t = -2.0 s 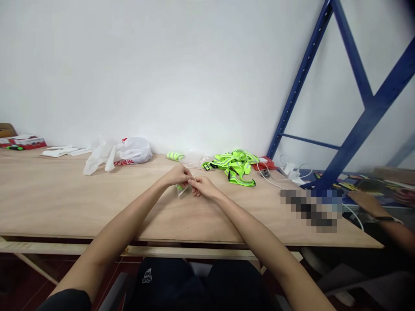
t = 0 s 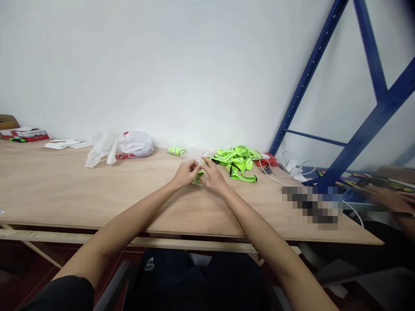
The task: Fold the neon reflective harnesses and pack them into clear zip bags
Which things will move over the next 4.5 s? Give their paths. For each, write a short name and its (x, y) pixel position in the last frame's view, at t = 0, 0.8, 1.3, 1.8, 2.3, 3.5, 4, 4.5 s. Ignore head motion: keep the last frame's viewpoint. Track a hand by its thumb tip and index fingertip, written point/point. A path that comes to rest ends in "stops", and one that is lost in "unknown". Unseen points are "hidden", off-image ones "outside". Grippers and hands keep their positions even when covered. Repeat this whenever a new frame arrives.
clear zip bag: (198, 175) (181, 172) (198, 164) (198, 169) (200, 169) (179, 166) (184, 163) (171, 159)
folded neon reflective harness: (198, 175) (179, 172) (197, 164) (197, 171) (200, 170) (216, 166) (215, 169) (213, 169)
left hand: (199, 167)/(197, 170) (203, 171)/(202, 174) (186, 154)/(185, 151) (191, 160)/(189, 168) (188, 168)/(189, 169) (171, 166)/(167, 168) (172, 162)/(170, 155) (178, 173)/(179, 172)
right hand: (202, 176)/(199, 169) (196, 183)/(195, 179) (207, 164)/(204, 166) (203, 172)/(201, 168) (205, 170)/(205, 167) (226, 160)/(227, 161) (226, 159)/(223, 160) (222, 161)/(221, 161)

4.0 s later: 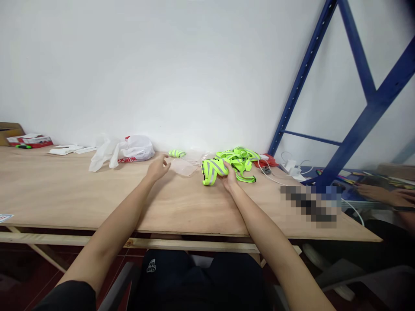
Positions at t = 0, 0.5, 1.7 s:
clear zip bag: (184, 166) (171, 162) (161, 164)
folded neon reflective harness: (214, 170) (212, 171) (190, 175)
left hand: (172, 165)/(170, 158) (178, 175)/(179, 175) (184, 160)/(183, 159)
right hand: (225, 161)/(221, 162) (221, 162)/(219, 162) (213, 166)/(212, 169)

